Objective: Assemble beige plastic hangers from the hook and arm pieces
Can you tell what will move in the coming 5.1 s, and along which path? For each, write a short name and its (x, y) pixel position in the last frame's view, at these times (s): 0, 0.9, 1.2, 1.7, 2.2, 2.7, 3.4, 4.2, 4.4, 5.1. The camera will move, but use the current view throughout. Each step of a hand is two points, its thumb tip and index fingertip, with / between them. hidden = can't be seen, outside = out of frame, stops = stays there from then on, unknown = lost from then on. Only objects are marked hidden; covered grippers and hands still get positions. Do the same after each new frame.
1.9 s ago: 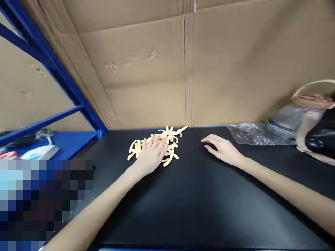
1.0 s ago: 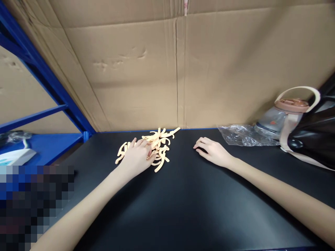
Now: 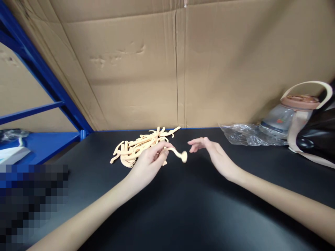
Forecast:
beige plastic hanger hook: (175, 151) (199, 151) (194, 153) (188, 146) (199, 144) (192, 146) stops
beige long hanger arm: hidden hidden hidden hidden hidden hidden hidden (149, 136) (158, 140) (154, 146)
left hand: (168, 149)/(173, 150) (183, 161)/(184, 159) (185, 170)/(184, 165) (184, 162)/(184, 168) (159, 144)/(159, 144) (159, 146)/(158, 146) (150, 141)/(149, 138) (151, 132)/(153, 140) (160, 139)/(158, 148) (160, 139)/(161, 150)
right hand: (204, 138)/(189, 144) (189, 159)/(187, 160) (187, 161)/(184, 163) (184, 162)/(182, 162) (194, 151)/(198, 154) (191, 152)/(192, 155) stops

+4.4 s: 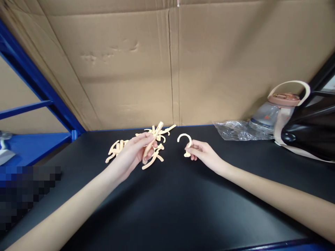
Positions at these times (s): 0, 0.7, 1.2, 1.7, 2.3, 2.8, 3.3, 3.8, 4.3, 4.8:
beige plastic hanger hook: (187, 143) (187, 143) (187, 143) (187, 143) (190, 143) (194, 139) (194, 140) (193, 142) (193, 143) (191, 148)
beige long hanger arm: (154, 137) (150, 144) (160, 148) (166, 152) (171, 155) (164, 159) stops
left hand: (156, 137)/(154, 145) (156, 137)/(158, 147) (165, 147)/(164, 137) (165, 157)/(177, 149) (171, 159)/(178, 157) (182, 159)/(183, 158) (178, 158)/(183, 155) (180, 162)/(179, 165) (179, 161)/(180, 164) (180, 163)/(181, 168)
right hand: (186, 149)/(188, 152) (186, 149)/(187, 151) (186, 149)/(187, 151) (186, 149)/(187, 151) (189, 148)/(189, 147) (190, 145)/(188, 146) (187, 153)/(188, 148) (188, 154)/(187, 150) (187, 155)/(186, 151) (187, 159)/(186, 158)

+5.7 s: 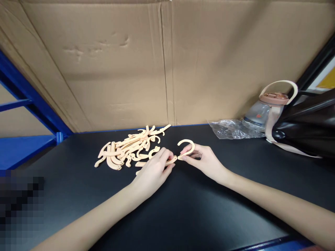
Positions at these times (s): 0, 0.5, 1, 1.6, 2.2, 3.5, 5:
beige plastic hanger hook: (188, 147) (187, 148) (187, 149) (186, 152) (185, 149) (185, 146) (182, 152)
beige long hanger arm: (157, 163) (159, 166) (159, 167) (159, 166) (159, 166) (157, 163) (157, 179)
left hand: (172, 163)/(172, 164) (173, 164)/(174, 165) (174, 165)/(175, 166) (174, 164)/(174, 166) (173, 165)/(177, 164) (175, 161)/(174, 162) (176, 169)/(178, 173)
right hand: (182, 157)/(182, 156) (183, 157)/(182, 158) (183, 159)/(183, 160) (182, 163)/(180, 163) (181, 158)/(179, 161) (181, 157)/(179, 157) (158, 133)/(158, 133)

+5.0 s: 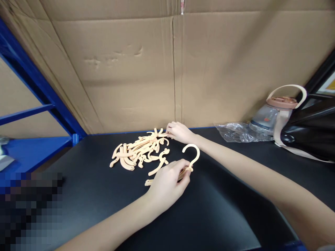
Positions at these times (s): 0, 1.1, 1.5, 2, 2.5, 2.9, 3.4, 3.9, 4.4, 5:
beige plastic hanger hook: (194, 153) (179, 153) (175, 148) (178, 148) (180, 150) (182, 152) (182, 152) (180, 148) (192, 138) (202, 128)
beige long hanger arm: (170, 179) (170, 175) (173, 174) (176, 178) (175, 179) (166, 177) (163, 174) (164, 175) (172, 165) (180, 154)
beige long hanger arm: (165, 135) (195, 131) (206, 149) (203, 158) (204, 163) (203, 165) (205, 168) (206, 167) (209, 163) (216, 153)
left hand: (189, 170)/(190, 173) (185, 156)/(183, 160) (186, 159)/(182, 163) (189, 158)/(184, 161) (190, 162)/(186, 165) (189, 166)/(185, 169) (185, 167)/(184, 169) (189, 160)/(188, 163) (188, 160)/(189, 155) (164, 137)/(164, 140)
right hand: (167, 135)/(167, 135) (191, 129)/(189, 132) (198, 150)/(197, 148) (195, 165)/(192, 165) (193, 169)/(194, 171) (193, 170)/(194, 173) (190, 170)/(193, 172) (191, 169)/(191, 164) (194, 160)/(197, 161) (202, 149)/(203, 149)

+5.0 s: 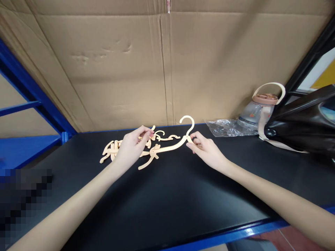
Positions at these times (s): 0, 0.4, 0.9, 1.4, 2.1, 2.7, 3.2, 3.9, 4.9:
beige plastic hanger hook: (189, 123) (184, 135) (183, 137) (190, 142) (191, 143) (190, 143) (189, 143) (189, 143) (185, 139)
beige long hanger arm: (169, 149) (168, 145) (172, 166) (184, 167) (185, 163) (183, 164) stops
beige long hanger arm: (200, 146) (203, 149) (206, 151) (212, 151) (212, 152) (214, 152) (214, 152) (211, 152) (205, 148)
beige notched hanger end piece: (171, 137) (171, 137) (171, 137) (172, 136) (169, 129) (150, 156) (144, 163) (147, 170) (154, 165)
left hand: (151, 132)/(153, 136) (149, 137)/(153, 139) (153, 140)/(155, 140) (176, 136)/(176, 135) (172, 130)/(173, 131) (162, 152)/(160, 157) (155, 149)/(161, 158) (157, 155)/(163, 162) (162, 162)/(163, 165)
right hand: (188, 143)/(190, 143) (184, 147)/(189, 146) (188, 152)/(189, 151) (196, 153)/(198, 153) (197, 149)/(196, 145) (179, 161)/(177, 159) (174, 167)/(171, 161) (172, 169)/(168, 169) (171, 171)/(170, 173)

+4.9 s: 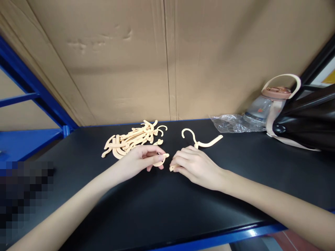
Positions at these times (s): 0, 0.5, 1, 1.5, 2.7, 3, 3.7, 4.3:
beige plastic hanger hook: (189, 134) (188, 135) (184, 134) (185, 134) (184, 145) (185, 143) (184, 137) (188, 134)
beige long hanger arm: (210, 144) (204, 138) (202, 138) (203, 140) (205, 140) (204, 139) (200, 138) (205, 143)
beige notched hanger end piece: (158, 162) (159, 172) (157, 174) (158, 176) (157, 164) (157, 167) (158, 172) (157, 172)
left hand: (166, 157)/(166, 160) (170, 166)/(167, 173) (170, 168)/(171, 174) (168, 171)/(166, 175) (164, 163)/(168, 165) (166, 159)/(163, 171) (168, 168)/(170, 174) (164, 173)/(159, 178)

